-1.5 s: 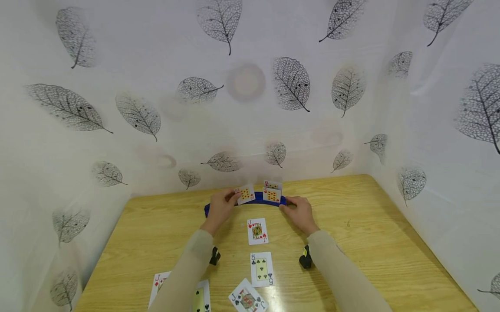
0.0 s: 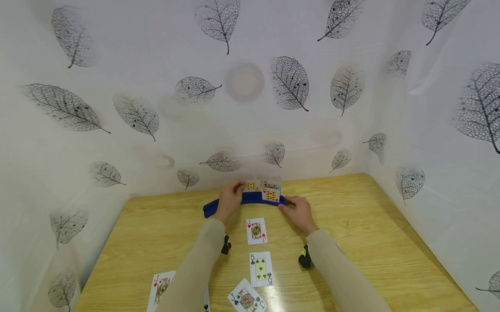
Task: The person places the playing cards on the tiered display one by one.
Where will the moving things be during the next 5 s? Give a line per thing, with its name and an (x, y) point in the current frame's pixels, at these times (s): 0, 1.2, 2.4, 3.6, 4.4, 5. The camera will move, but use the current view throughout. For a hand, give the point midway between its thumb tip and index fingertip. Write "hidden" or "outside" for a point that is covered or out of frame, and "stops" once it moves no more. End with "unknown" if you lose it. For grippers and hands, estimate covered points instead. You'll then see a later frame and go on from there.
left hand: (246, 186) (247, 187) (245, 185) (246, 217) (251, 230) (250, 231)

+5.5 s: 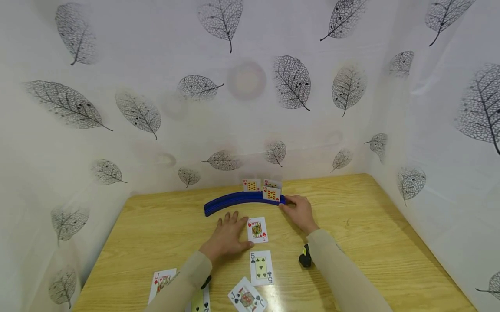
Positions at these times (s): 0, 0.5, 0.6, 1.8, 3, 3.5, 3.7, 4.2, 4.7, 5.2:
jack of hearts playing card: (258, 230) (258, 230) (258, 230) (256, 231) (256, 228) (256, 221) (252, 216) (249, 204) (250, 196) (250, 193)
left hand: (251, 231) (251, 231) (251, 231) (250, 229) (248, 221) (249, 217) (245, 212) (243, 202) (243, 195) (245, 192)

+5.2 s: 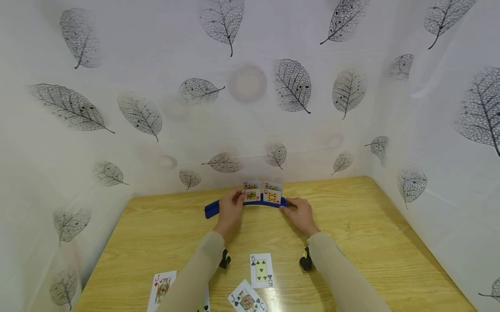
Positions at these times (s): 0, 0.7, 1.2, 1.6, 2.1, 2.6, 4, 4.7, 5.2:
left hand: (245, 194) (245, 194) (246, 195) (246, 195) (246, 195) (244, 195) (252, 256) (255, 263) (255, 263)

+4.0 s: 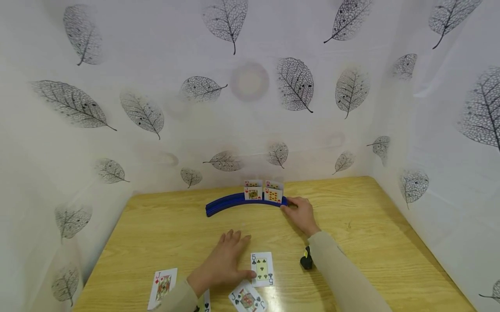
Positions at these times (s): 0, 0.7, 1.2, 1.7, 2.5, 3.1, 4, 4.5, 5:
five of clubs playing card: (263, 269) (262, 269) (261, 266) (261, 264) (260, 265) (255, 255) (239, 230) (233, 215) (229, 204)
left hand: (253, 254) (256, 262) (256, 262) (255, 263) (254, 261) (251, 253) (233, 229) (227, 217) (224, 206)

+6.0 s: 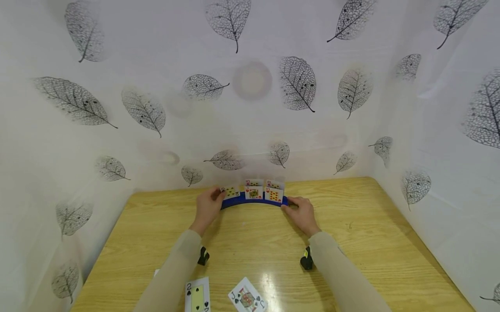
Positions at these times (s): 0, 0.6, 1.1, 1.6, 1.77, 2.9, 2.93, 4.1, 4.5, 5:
left hand: (225, 193) (225, 190) (227, 189) (228, 189) (228, 190) (221, 189) (221, 190) (243, 250) (245, 269) (247, 282)

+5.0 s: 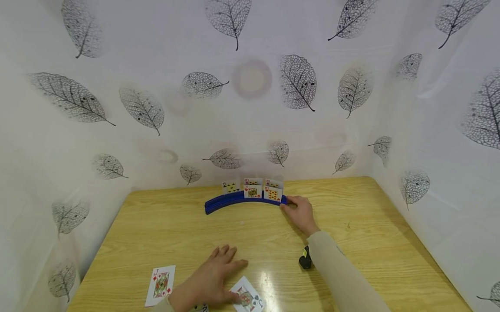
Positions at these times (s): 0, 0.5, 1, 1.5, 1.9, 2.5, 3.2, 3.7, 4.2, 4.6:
jack of clubs playing card: (246, 298) (246, 297) (246, 295) (245, 290) (245, 288) (240, 277) (239, 276) (242, 277) (239, 271) (239, 272)
left hand: (245, 281) (244, 284) (243, 283) (244, 286) (241, 284) (239, 280) (243, 277) (239, 275) stops

